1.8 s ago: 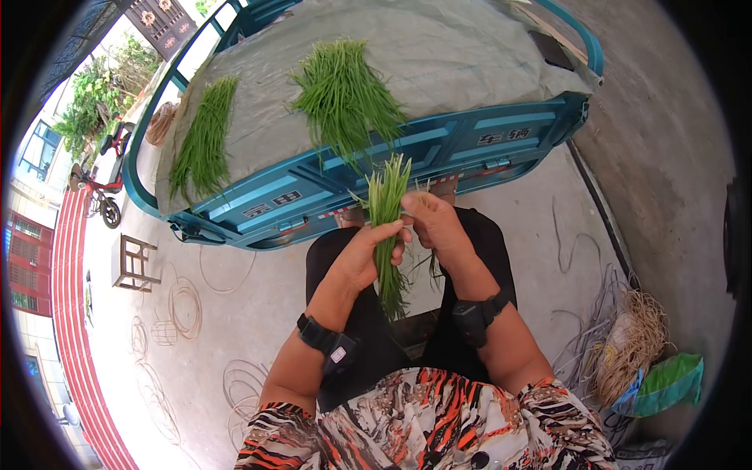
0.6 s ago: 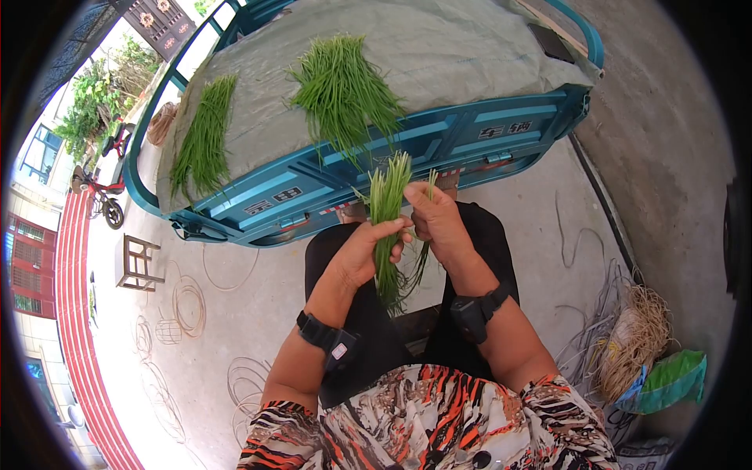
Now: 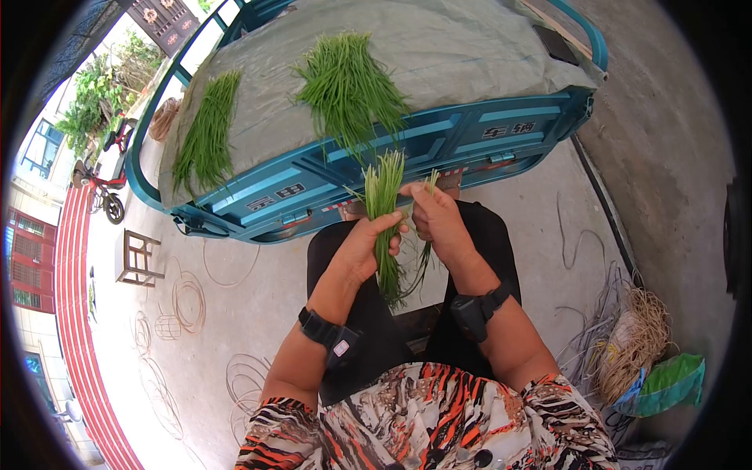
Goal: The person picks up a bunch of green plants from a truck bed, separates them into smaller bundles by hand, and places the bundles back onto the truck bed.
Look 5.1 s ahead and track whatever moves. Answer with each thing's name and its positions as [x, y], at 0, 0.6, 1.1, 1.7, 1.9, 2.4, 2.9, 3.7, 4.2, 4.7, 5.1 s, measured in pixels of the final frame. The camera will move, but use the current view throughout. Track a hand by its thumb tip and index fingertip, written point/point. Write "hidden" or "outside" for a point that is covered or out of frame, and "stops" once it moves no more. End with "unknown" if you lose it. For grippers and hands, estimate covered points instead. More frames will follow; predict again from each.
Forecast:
bunch of green chives: [383, 216] [383, 216] [381, 217] [396, 222] [388, 218] [385, 218] [386, 218] [391, 222] [389, 222] [407, 213] [417, 216]
small bunch of green chives: [429, 229] [436, 230] [433, 228] [436, 223] [438, 220] [444, 216] [447, 212] [440, 221] [433, 222] [453, 222] [462, 227]
left hand: [396, 213]/[401, 215] [394, 214]/[403, 219] [394, 212]/[401, 214] [411, 225]/[415, 229] [405, 216]/[409, 224] [397, 212]/[402, 221] [399, 212]/[403, 221] [405, 215]/[411, 222] [403, 213]/[410, 215] [423, 207]/[419, 211] [433, 206]/[430, 209]
right hand: [419, 186]/[412, 197] [425, 182]/[419, 194] [428, 185]/[424, 191] [432, 177]/[426, 188] [443, 176]/[433, 187] [453, 171]/[446, 184] [459, 173]/[450, 180] [425, 184]/[423, 193] [420, 189]/[418, 193] [449, 182]/[450, 189] [464, 185]/[458, 193]

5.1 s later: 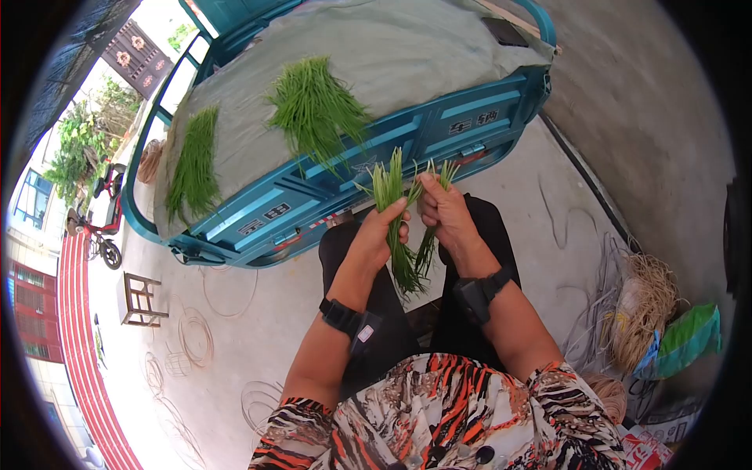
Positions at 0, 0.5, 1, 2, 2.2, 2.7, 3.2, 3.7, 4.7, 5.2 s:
bunch of green chives: [390, 211] [367, 228] [377, 272] [377, 300] [373, 298] [364, 302] [363, 304] [362, 304] stops
small bunch of green chives: [434, 215] [421, 227] [421, 252] [423, 284] [427, 276] [409, 299] [404, 292] stops
left hand: [403, 200]/[401, 204] [383, 219]/[384, 220] [389, 261]/[396, 258] [391, 295]/[396, 290] [385, 292]/[392, 287] [376, 297]/[387, 292] [373, 298]/[385, 292] [374, 298]/[383, 286] [368, 292]/[372, 287] [369, 293]/[375, 285]
right hand: [428, 175]/[425, 185] [406, 187]/[396, 199] [429, 207]/[415, 221] [426, 240]/[413, 248] [442, 229]/[429, 237] [383, 284]/[388, 292] [383, 266]/[389, 280] [385, 264]/[386, 270] [375, 284]/[380, 285] [374, 285]/[375, 281]

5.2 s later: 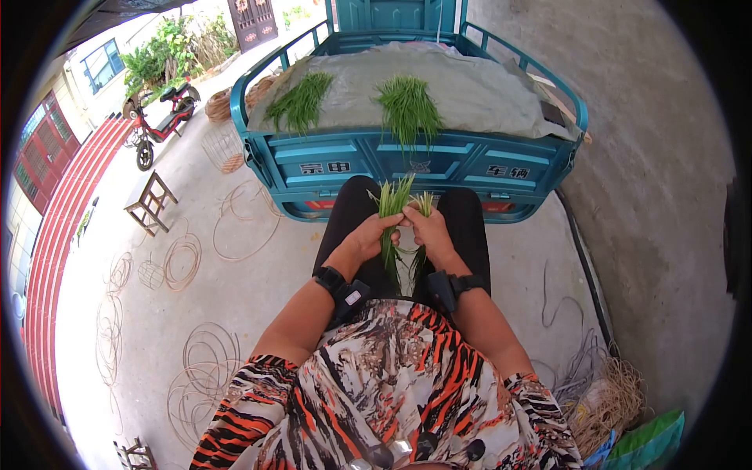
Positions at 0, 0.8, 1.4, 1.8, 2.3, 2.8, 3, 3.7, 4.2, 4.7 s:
small bunch of green chives: [423, 230] [423, 231] [425, 233] [423, 233] [427, 232] [431, 232] [440, 227] [432, 231] [443, 224] [432, 234]
right hand: [408, 208]/[408, 210] [409, 208]/[410, 209] [425, 198]/[425, 211] [414, 203]/[414, 216] [428, 196]/[423, 202] [438, 196]/[434, 199] [462, 192]/[455, 196] [428, 196]/[424, 203] [468, 190]/[459, 193] [428, 199]/[420, 207]

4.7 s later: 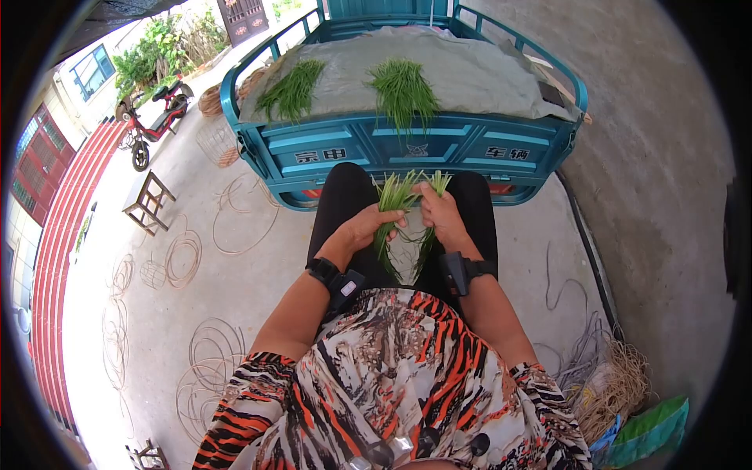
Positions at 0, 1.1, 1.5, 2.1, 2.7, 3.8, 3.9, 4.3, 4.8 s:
bunch of green chives: [387, 216] [369, 208] [378, 208] [378, 207] [376, 206] [378, 209] [374, 207] [368, 207] [376, 208]
small bunch of green chives: [431, 219] [439, 217] [422, 220] [446, 212] [436, 217] [437, 213] [442, 212] [477, 213] [459, 210]
left hand: [402, 212]/[405, 214] [379, 196]/[385, 198] [390, 201]/[395, 203] [388, 198]/[394, 200] [387, 196]/[392, 199] [388, 200]/[395, 202] [384, 198]/[391, 199] [377, 195]/[382, 197] [386, 200]/[392, 201]
right hand: [426, 183]/[418, 191] [432, 188]/[425, 187] [412, 189]/[401, 195] [474, 175]/[460, 178] [422, 188]/[417, 190] [450, 178]/[439, 183] [463, 177]/[450, 181] [506, 179]/[493, 179] [462, 168]/[465, 183]

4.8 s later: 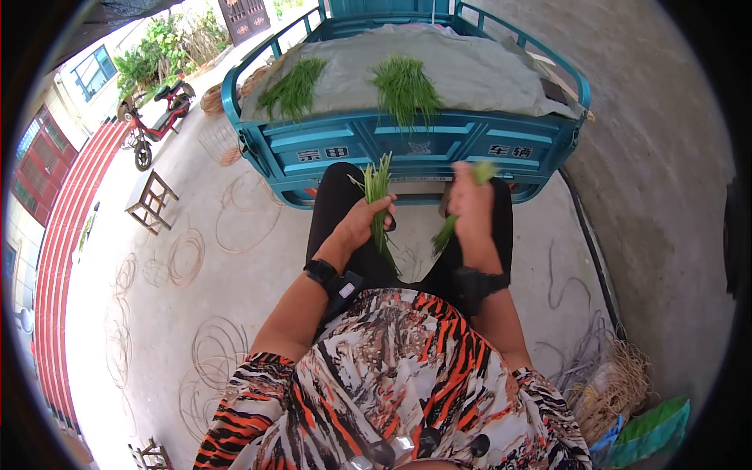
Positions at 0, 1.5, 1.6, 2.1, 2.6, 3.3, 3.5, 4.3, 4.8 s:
bunch of green chives: [377, 207] [388, 207] [384, 203] [390, 207] [389, 205] [383, 206] [385, 209] [390, 216] [389, 216]
small bunch of green chives: [461, 208] [426, 223] [426, 223] [421, 223] [422, 223] [488, 201] [438, 213] [422, 225] [423, 225]
left hand: [387, 198]/[394, 199] [402, 198]/[405, 200] [397, 195]/[402, 195] [400, 197]/[407, 203] [397, 195]/[404, 200] [390, 194]/[397, 194] [396, 201]/[403, 196] [405, 213]/[413, 200] [402, 208]/[408, 209]
right hand: [464, 166]/[467, 181] [416, 192]/[415, 200] [417, 192]/[415, 202] [416, 192]/[402, 194] [419, 189]/[402, 194] [518, 157]/[499, 162] [431, 179]/[428, 185] [407, 205]/[408, 214] [408, 205]/[408, 217]

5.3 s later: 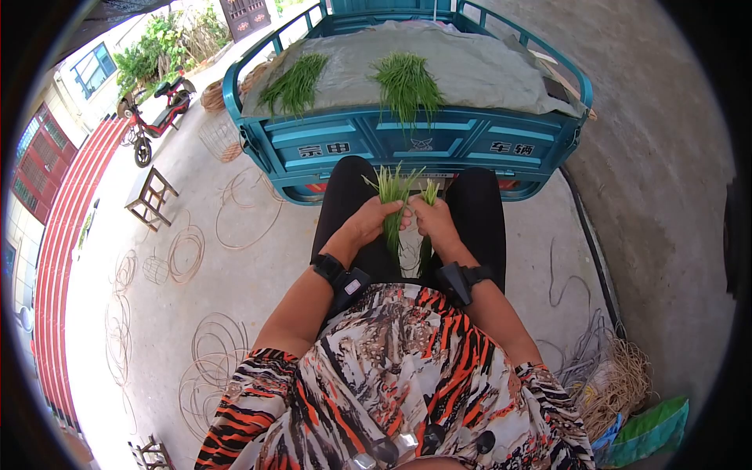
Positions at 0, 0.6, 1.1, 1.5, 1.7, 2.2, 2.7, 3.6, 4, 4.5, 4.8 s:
bunch of green chives: [391, 209] [390, 209] [393, 212] [391, 211] [393, 213] [385, 209] [375, 208] [385, 205] [388, 208] stops
small bunch of green chives: [428, 220] [427, 220] [433, 218] [425, 220] [429, 219] [453, 213] [499, 202] [422, 223] [428, 222] [439, 209] [435, 218]
left hand: [402, 201]/[408, 203] [402, 202]/[407, 203] [407, 209]/[410, 210] [407, 206]/[411, 207] [408, 208]/[412, 209] [399, 200]/[399, 201] [386, 195]/[387, 194] [396, 196]/[400, 199] [400, 201]/[403, 204] [399, 199]/[403, 203] [403, 207]/[407, 209]
right hand: [414, 198]/[412, 207] [414, 197]/[412, 201] [431, 182]/[426, 187] [417, 191]/[406, 196] [429, 185]/[416, 190] [478, 176]/[465, 178] [546, 171]/[532, 170] [412, 197]/[413, 201] [424, 188]/[420, 192] [460, 180]/[446, 185] [438, 180]/[431, 178]

